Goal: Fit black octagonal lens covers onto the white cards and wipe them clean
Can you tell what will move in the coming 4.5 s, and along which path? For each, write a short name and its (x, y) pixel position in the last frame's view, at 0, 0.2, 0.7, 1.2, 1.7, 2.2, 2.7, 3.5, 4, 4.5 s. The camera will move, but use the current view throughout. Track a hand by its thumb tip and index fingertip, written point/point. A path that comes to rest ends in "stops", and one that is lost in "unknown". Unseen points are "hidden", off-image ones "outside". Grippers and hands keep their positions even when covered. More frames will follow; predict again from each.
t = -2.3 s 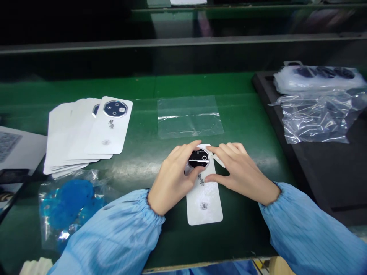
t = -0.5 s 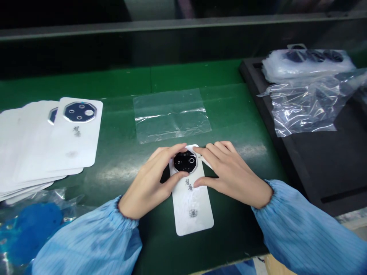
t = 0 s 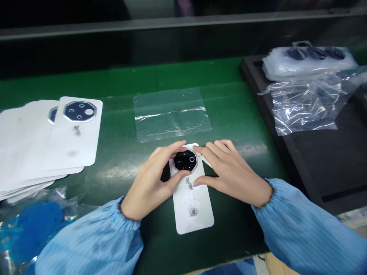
black octagonal lens cover: (185, 160) (186, 160) (185, 160) (186, 160) (186, 160) (186, 159) (187, 165) (179, 164) (200, 101) (204, 43)
white phone-back card: (191, 190) (192, 190) (192, 189) (192, 190) (193, 189) (200, 185) (204, 187) (198, 189) (215, 130) (206, 64)
small white wiping cloth: (206, 162) (207, 161) (206, 161) (207, 161) (207, 161) (202, 165) (212, 157) (211, 176) (233, 123) hidden
left hand: (186, 169)/(186, 141) (187, 169)/(187, 141) (187, 168)/(188, 143) (186, 169)/(190, 144) (187, 170)/(189, 141) (186, 180)/(180, 140) (184, 178)/(178, 143) (163, 163)/(164, 144) (147, 150)/(151, 130) (143, 158)/(168, 153)
right hand: (193, 183)/(194, 151) (192, 183)/(193, 150) (192, 182)/(193, 151) (193, 182)/(194, 150) (193, 182)/(193, 149) (195, 180)/(178, 166) (195, 164)/(195, 141) (188, 181)/(194, 183) (208, 116)/(215, 128) (189, 15)/(196, 25)

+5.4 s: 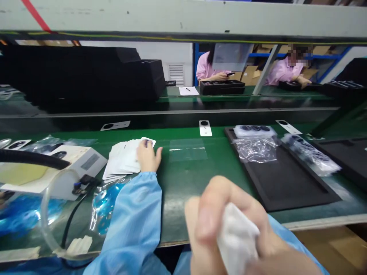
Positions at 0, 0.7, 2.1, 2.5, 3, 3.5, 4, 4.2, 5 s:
small white wiping cloth: hidden (203, 135) (148, 175) (151, 177) (148, 179) (144, 180) (163, 172) (158, 170) hidden
flat clear plastic bag: (188, 150) (191, 148) (122, 203) (121, 204) (114, 203) (125, 202) (131, 205) (133, 205) (127, 204)
left hand: (162, 149)/(152, 142) (181, 143)/(180, 142) (98, 234)/(104, 225) (86, 244)/(96, 224) (120, 209)/(112, 192) (118, 208)/(111, 197) (113, 201)/(104, 191) (107, 199)/(110, 191) (109, 199)/(115, 185)

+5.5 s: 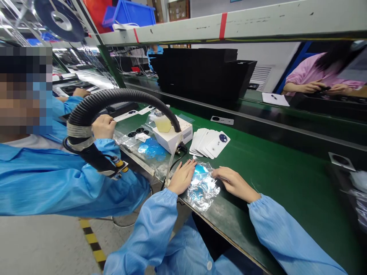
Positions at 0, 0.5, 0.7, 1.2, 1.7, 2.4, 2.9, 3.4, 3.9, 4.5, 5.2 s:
small white wiping cloth: hidden hidden hidden hidden (243, 167) (280, 182) (279, 188) stops
flat clear plastic bag: (201, 186) (203, 187) (198, 187) (199, 186) (202, 181) (221, 178) (231, 179) stops
crinkled clear plastic bag: outside outside outside outside outside outside outside outside outside outside (321, 229)
left hand: (194, 168)/(198, 163) (188, 166)/(197, 171) (193, 174)/(193, 173) (187, 180)/(197, 168) (209, 181)/(207, 164) (203, 177)/(203, 162) unknown
right hand: (221, 177)/(212, 179) (211, 163)/(205, 165) (198, 161)/(198, 160) (195, 163)/(196, 157) (240, 164)/(235, 160) (264, 184)/(270, 177) unknown

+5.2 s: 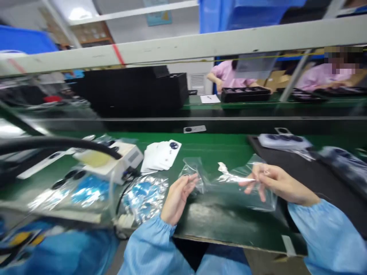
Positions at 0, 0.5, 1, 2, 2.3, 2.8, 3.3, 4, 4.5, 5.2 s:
crinkled clear plastic bag: (248, 183) (217, 186) (217, 184) (147, 204) (149, 205) (152, 207) (147, 205) (143, 201) (141, 196) (150, 192)
left hand: (188, 176)/(191, 178) (139, 192)/(136, 182) (138, 198)/(142, 185) unknown
right hand: (256, 175)/(259, 182) (221, 168)/(222, 172) (220, 170)/(220, 173) (159, 207)/(145, 206) (159, 224)/(154, 211) (157, 219)/(156, 191) unknown

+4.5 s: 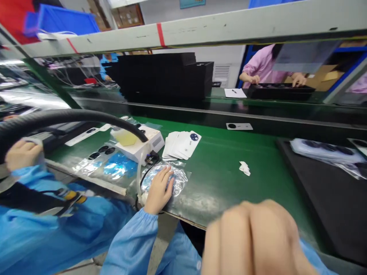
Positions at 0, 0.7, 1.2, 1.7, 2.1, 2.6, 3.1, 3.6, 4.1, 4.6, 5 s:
crinkled clear plastic bag: (167, 180) (181, 179) stops
white phone-back card: (189, 144) (191, 144) (186, 134) (222, 189) (223, 192) (223, 192) (223, 192) stops
blue protective film: (194, 137) (195, 137) (190, 126) (222, 173) (223, 176) (221, 176) (220, 176) (221, 175) (227, 193) (167, 174) (166, 177)
left hand: (173, 180)/(175, 173) (192, 142)/(188, 138) (183, 131)/(180, 129) (216, 194)/(214, 170) (222, 171)/(221, 170) (222, 171)/(221, 168) (223, 172)/(222, 168) (220, 177)/(220, 172) (220, 191)/(220, 196) (167, 174)/(166, 171) (162, 176)/(166, 174)

